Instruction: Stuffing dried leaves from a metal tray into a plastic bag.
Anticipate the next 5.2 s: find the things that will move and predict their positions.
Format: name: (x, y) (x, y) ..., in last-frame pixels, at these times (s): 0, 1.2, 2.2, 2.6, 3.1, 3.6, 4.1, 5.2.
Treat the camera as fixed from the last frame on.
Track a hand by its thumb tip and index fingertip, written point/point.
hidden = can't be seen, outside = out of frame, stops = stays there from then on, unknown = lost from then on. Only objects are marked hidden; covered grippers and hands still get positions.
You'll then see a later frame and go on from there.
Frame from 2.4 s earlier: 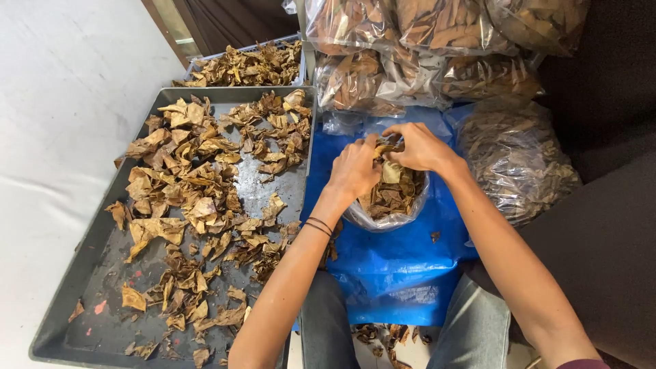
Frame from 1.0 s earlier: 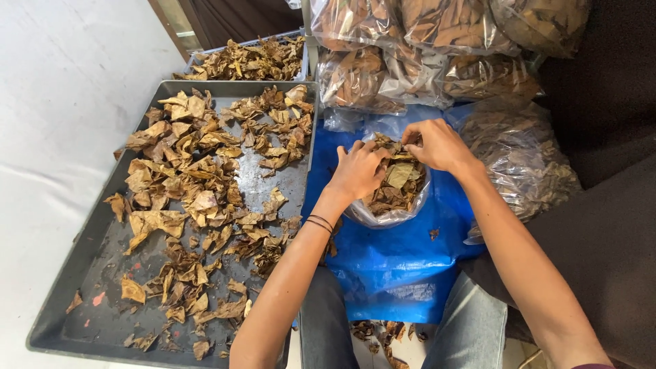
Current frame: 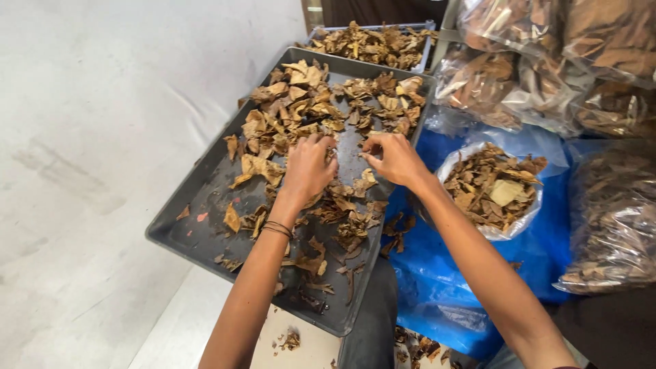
handful of dried leaves: hidden (306, 148) (269, 166) (267, 194) (261, 212) (267, 213) (265, 225) (328, 177)
left hand: (334, 159)/(335, 147) (306, 150)/(304, 137) (270, 160)/(260, 158) (233, 177)/(231, 174) (225, 238)/(227, 221) (224, 222)/(225, 212) (251, 227)/(254, 217) (308, 171)/(306, 157)
right hand: (369, 157)/(366, 152) (306, 148)/(313, 133) (273, 170)/(276, 154) (271, 185)/(268, 174) (269, 199)/(268, 191) (279, 206)/(255, 183) (287, 226)/(269, 216) (359, 171)/(354, 158)

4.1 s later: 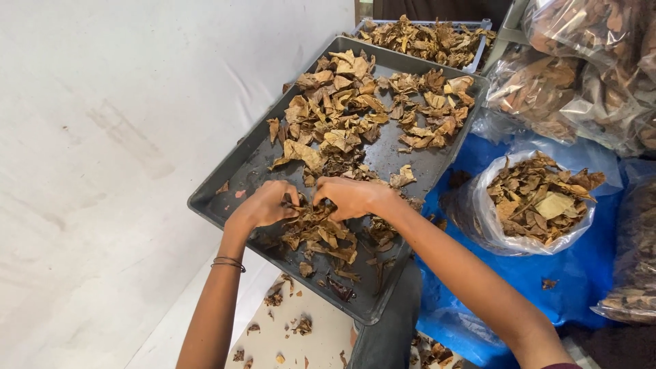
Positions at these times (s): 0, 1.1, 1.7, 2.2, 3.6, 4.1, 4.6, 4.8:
handful of dried leaves: (309, 213) (378, 174) (537, 182) (547, 198) hidden hidden hidden hidden
left hand: (294, 213)/(298, 204) (359, 166)/(358, 152) (520, 178)/(523, 160) (535, 204)/(541, 185) (550, 233)/(553, 209) (541, 226)/(542, 208) (566, 222)/(564, 199) (565, 218)/(566, 195)
right hand: (331, 217)/(314, 205) (412, 172)/(407, 159) (556, 192)/(563, 166) (554, 202)/(559, 194) (607, 236)/(607, 233) (604, 235)/(604, 232) (616, 238)/(619, 232) (622, 232)/(634, 229)

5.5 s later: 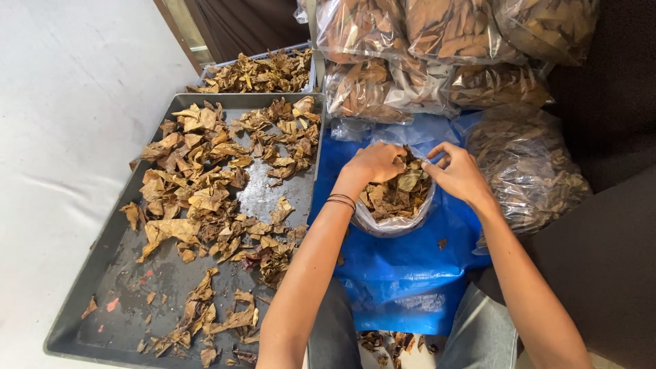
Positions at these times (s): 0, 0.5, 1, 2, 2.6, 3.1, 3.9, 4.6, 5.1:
handful of dried leaves: hidden hidden hidden (207, 176) (195, 179) (181, 195) (190, 194) (257, 141) (356, 142)
left hand: (403, 165)/(404, 152) (331, 153)/(337, 142) (231, 171)/(237, 158) (190, 183)/(191, 172) (159, 184)/(160, 173) (152, 197)/(153, 190) (168, 205)/(172, 198) (248, 139)/(248, 137) (342, 144)/(347, 137)
right hand: (423, 167)/(429, 160) (367, 150)/(366, 143) (268, 163)/(259, 154) (230, 171)/(220, 160) (231, 169)/(223, 159) (204, 188)/(197, 184) (208, 179)/(201, 174) (262, 143)/(256, 130) (363, 151)/(350, 132)

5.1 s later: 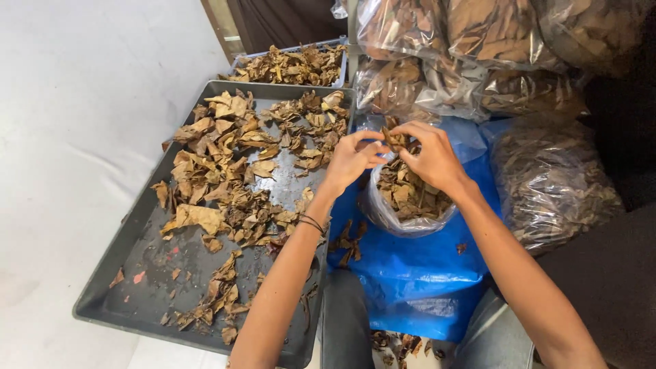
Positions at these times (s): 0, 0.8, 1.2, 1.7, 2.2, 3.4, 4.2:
left hand: (380, 143)/(384, 137) (375, 182)/(370, 169) (370, 181)/(372, 169) (373, 188)/(379, 175) (372, 179)/(373, 168) (451, 189)/(442, 169) (450, 199)/(443, 179)
right hand: (401, 152)/(391, 132) (396, 203)/(391, 183) (393, 207)/(394, 205) (387, 207)/(394, 207) (386, 196)/(381, 197) (465, 172)/(459, 162) (460, 174)/(463, 169)

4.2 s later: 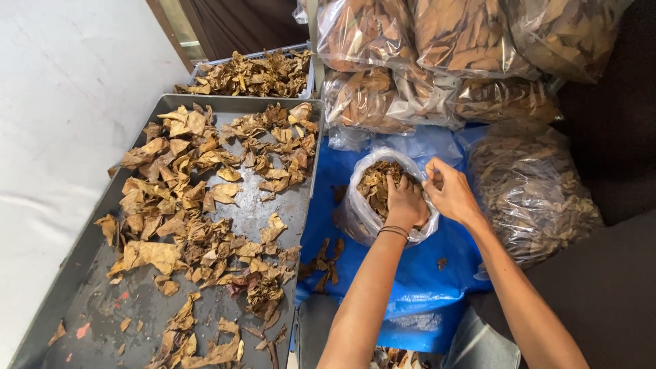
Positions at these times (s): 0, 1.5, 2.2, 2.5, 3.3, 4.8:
handful of dried leaves: hidden hidden (230, 294) (222, 300) (168, 316) (409, 186)
left hand: (422, 208)/(414, 186) (314, 220)/(321, 205) (217, 318)/(220, 294) (204, 335)/(205, 311) (172, 339)/(165, 336) (395, 204)/(401, 173)
right hand: (428, 185)/(431, 180) (372, 192)/(374, 181) (244, 283)/(232, 273) (229, 292)/(219, 285) (177, 328)/(167, 299) (423, 184)/(421, 171)

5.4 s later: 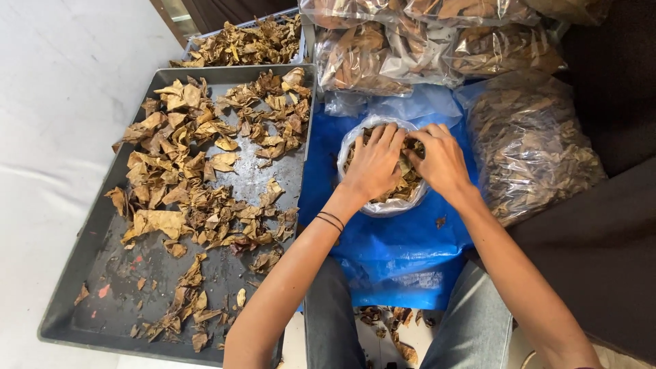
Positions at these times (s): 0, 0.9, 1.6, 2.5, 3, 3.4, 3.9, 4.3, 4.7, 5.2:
handful of dried leaves: hidden hidden hidden hidden (185, 288) (182, 287) (175, 286) (185, 242) (261, 193) (380, 155)
left hand: (396, 166)/(401, 131) (402, 178)/(403, 157) (389, 175)/(395, 157) (189, 245)/(194, 225) (180, 308)/(174, 289) (180, 302)/(175, 293) (173, 299)/(170, 293) (178, 256)/(181, 249) (256, 197)/(255, 189) (369, 157)/(370, 148)
right hand: (411, 157)/(411, 139) (418, 175)/(419, 172) (412, 164)/(410, 157) (230, 227)/(218, 224) (192, 279)/(179, 274) (188, 291)/(175, 276) (182, 277)/(179, 275) (197, 238)/(185, 235) (277, 187)/(267, 187) (395, 156)/(385, 148)

